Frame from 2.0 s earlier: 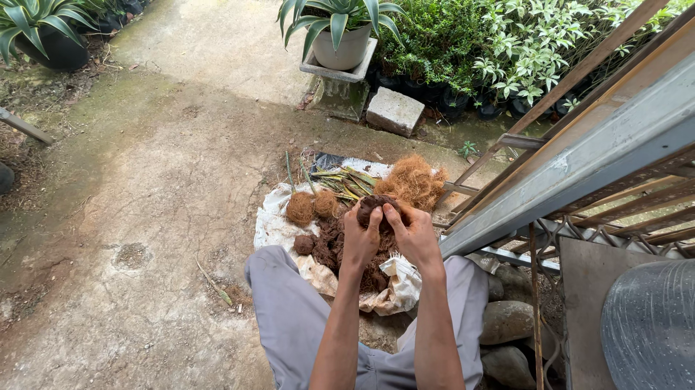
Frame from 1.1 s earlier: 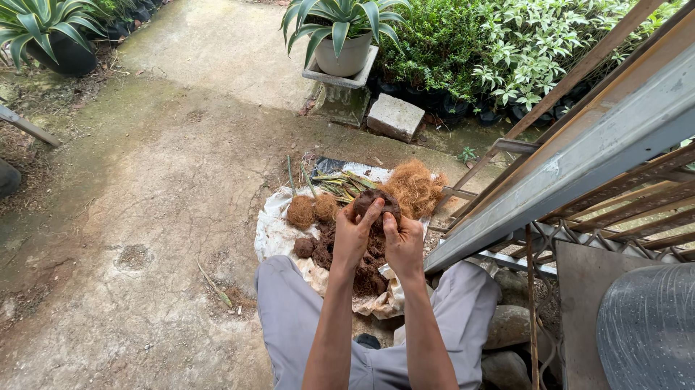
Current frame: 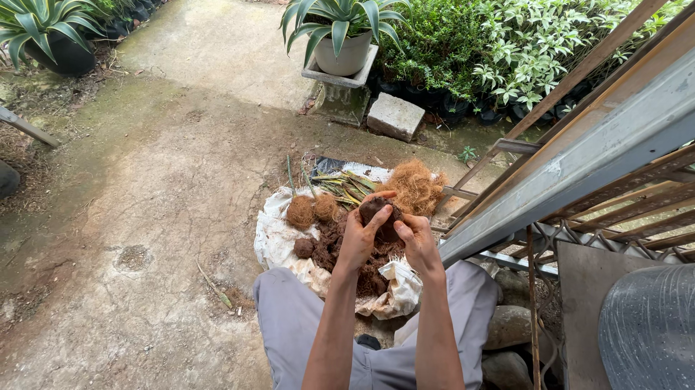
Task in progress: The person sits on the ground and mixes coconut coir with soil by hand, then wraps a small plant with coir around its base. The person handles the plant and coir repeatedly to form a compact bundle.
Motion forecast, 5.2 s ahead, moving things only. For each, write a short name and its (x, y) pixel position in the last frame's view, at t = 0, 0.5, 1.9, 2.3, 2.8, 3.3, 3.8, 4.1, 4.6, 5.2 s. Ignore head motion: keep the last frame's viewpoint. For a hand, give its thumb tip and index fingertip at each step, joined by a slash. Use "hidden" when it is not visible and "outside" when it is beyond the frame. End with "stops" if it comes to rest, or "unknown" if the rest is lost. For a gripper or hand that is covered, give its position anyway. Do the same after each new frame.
dark brown soil lump: (379, 213) (393, 203) (396, 215) (404, 224) (395, 222) (392, 225) (397, 233) (401, 233) (401, 224) (395, 225)
left hand: (388, 209)/(393, 199) (398, 209)/(376, 202) (397, 231)/(395, 223) (409, 233)/(406, 240) (393, 225)/(397, 231) (392, 228)/(393, 233) (400, 221)/(396, 222) (401, 217)/(404, 220) (400, 214)/(387, 206) (409, 233)/(397, 207)
right hand: (398, 222)/(394, 225) (410, 208)/(397, 215) (407, 220)/(401, 234) (416, 228)/(408, 234) (411, 216)/(403, 233) (414, 215)/(399, 217) (404, 225)/(396, 232) (409, 224)/(404, 230) (412, 218)/(405, 220) (416, 209)/(414, 230)

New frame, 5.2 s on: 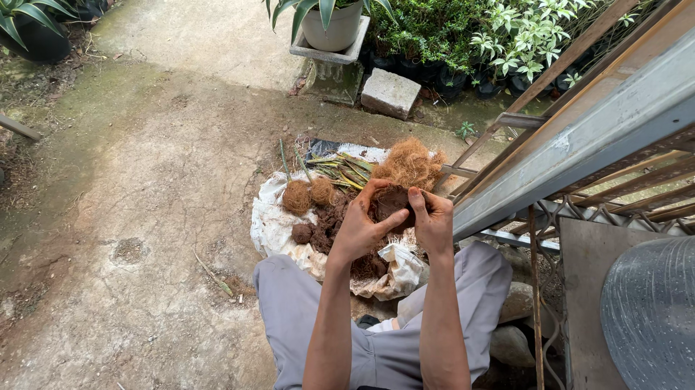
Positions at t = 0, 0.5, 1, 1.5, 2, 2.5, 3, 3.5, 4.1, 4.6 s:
dark brown soil lump: (392, 206) (393, 197) (403, 201) (407, 198) (397, 192) (401, 190) (400, 192) (406, 201) (399, 197) (394, 200)
left hand: (407, 214)/(394, 187) (398, 200)/(388, 201) (398, 202)/(401, 213) (407, 201)/(401, 197) (398, 196)/(388, 183) (397, 200)/(386, 179) (398, 196)/(391, 184) (402, 195)/(404, 188) (386, 186)/(392, 183) (387, 186)/(390, 182)
right hand: (414, 188)/(412, 210) (416, 183)/(407, 196) (413, 187)/(410, 189) (427, 183)/(421, 182) (408, 197)/(405, 186) (410, 198)/(413, 181) (404, 197)/(412, 187) (409, 185)/(418, 192) (406, 183)/(410, 188) (394, 194)/(400, 188)

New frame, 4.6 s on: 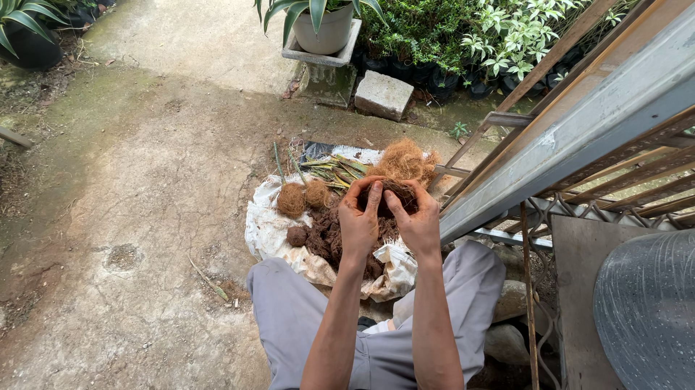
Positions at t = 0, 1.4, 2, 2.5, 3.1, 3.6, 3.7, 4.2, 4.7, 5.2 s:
dark brown soil lump: (388, 198) (388, 209) (385, 202) (394, 205) (391, 210) (390, 211) (394, 201) (395, 214) (396, 218) (391, 219)
left hand: (380, 185)/(384, 181) (387, 189)/(390, 187) (379, 191)/(378, 188) (396, 207)/(396, 197) (399, 211)/(399, 198) (391, 200)/(394, 205) (391, 201)/(396, 196) (386, 210)/(386, 207) (392, 211)/(390, 209) (377, 202)/(371, 214)
right hand: (388, 193)/(394, 187) (397, 195)/(401, 199) (400, 193)/(396, 187) (407, 197)/(401, 201) (416, 200)/(404, 209) (417, 199)/(406, 205) (424, 194)/(412, 197) (394, 205)/(395, 192) (401, 205)/(400, 197) (385, 204)/(385, 204)

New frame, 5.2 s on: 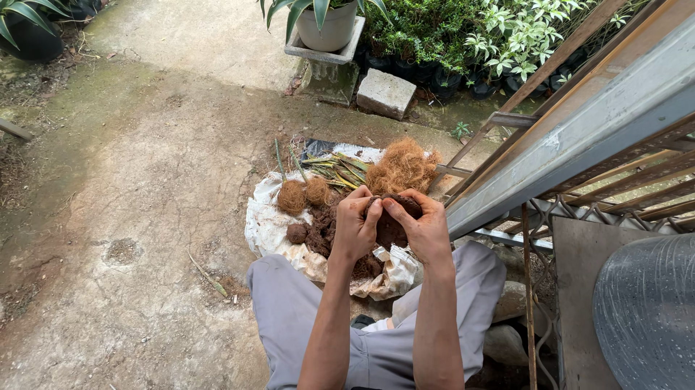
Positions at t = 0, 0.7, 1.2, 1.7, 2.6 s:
dark brown soil lump: (393, 219) (386, 208) (386, 205) (390, 209) (389, 196)
left hand: (379, 201)/(373, 213) (375, 190)/(377, 195) (377, 190)/(375, 197) (389, 192)/(385, 191) (394, 198)/(396, 181)
right hand: (387, 203)/(388, 204) (394, 192)/(392, 190) (398, 196)/(395, 189) (402, 194)/(400, 190) (409, 188)/(399, 182)

